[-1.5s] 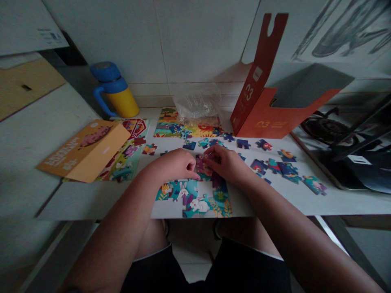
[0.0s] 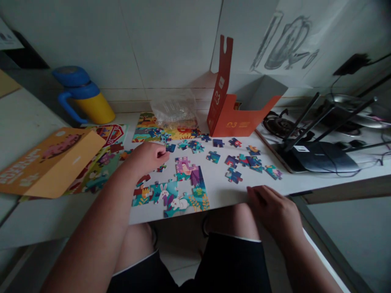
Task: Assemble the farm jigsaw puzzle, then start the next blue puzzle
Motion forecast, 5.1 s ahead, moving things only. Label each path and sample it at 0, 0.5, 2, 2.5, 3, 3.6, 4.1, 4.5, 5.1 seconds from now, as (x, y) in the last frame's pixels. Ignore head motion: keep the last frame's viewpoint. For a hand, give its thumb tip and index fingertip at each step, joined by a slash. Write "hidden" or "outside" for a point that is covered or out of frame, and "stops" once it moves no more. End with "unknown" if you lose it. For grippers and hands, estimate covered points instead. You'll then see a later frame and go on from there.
dark blue puzzle piece: (254, 161) (254, 161) (253, 178) stops
purple puzzle piece: (105, 159) (105, 159) (105, 159) (105, 159) (114, 151) (126, 141) (177, 152) (182, 155) (184, 159)
left hand: (168, 154)/(157, 160) (167, 154)/(157, 160) (112, 120)/(120, 129) (178, 156)/(170, 163) unknown
right hand: (248, 192)/(251, 195) (265, 172)/(272, 164) (266, 190)/(260, 183) unknown

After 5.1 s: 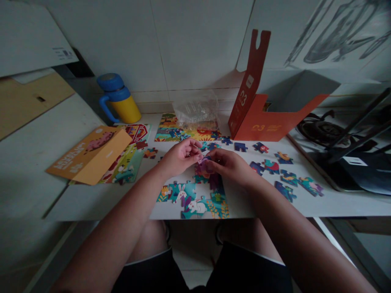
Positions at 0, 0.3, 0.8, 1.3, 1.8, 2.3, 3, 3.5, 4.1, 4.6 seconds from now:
purple puzzle piece: (204, 161) (209, 164) stops
dark teal puzzle piece: hidden hidden hidden hidden hidden hidden hidden (222, 149) (219, 148) (214, 154)
left hand: (202, 157)/(200, 148) (204, 166)/(203, 167) (201, 172)/(202, 174) (200, 167)/(200, 170) (189, 147)/(182, 156) (197, 244)/(191, 252) (147, 195)/(144, 208) stops
right hand: (207, 163)/(206, 161) (213, 160)/(210, 152) (215, 162)/(216, 161) (215, 160)/(216, 162) (219, 151)/(223, 159) (218, 152)/(223, 159) (220, 151)/(223, 148) (215, 150)/(222, 147) (219, 146)/(224, 142) (214, 151)/(210, 150)

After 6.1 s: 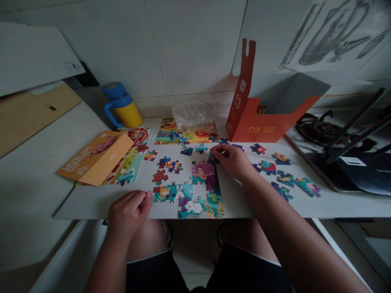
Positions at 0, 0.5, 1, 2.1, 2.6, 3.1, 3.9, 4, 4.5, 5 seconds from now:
light turquoise puzzle piece: (125, 177) (125, 177) (125, 177) (125, 177) (127, 178) (122, 181) (199, 193) (200, 193) (198, 190) (202, 194)
left hand: (149, 194)/(144, 206) (149, 194)/(144, 207) (148, 194)/(144, 207) (140, 190)/(139, 199) (131, 182)/(127, 174) (134, 178)/(132, 178) (197, 190)/(195, 188) (198, 189)/(197, 187) (197, 189)/(197, 185) (200, 194)/(201, 191)
right hand: (213, 152)/(211, 153) (215, 152)/(214, 150) (213, 154)/(214, 155) (216, 154)/(215, 153) (220, 151)/(218, 150) stops

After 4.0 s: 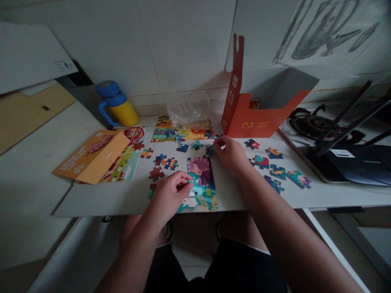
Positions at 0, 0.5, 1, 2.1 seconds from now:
left hand: (193, 184)/(192, 182) (192, 185)/(192, 180) (195, 189)/(196, 186) (198, 201)/(199, 184)

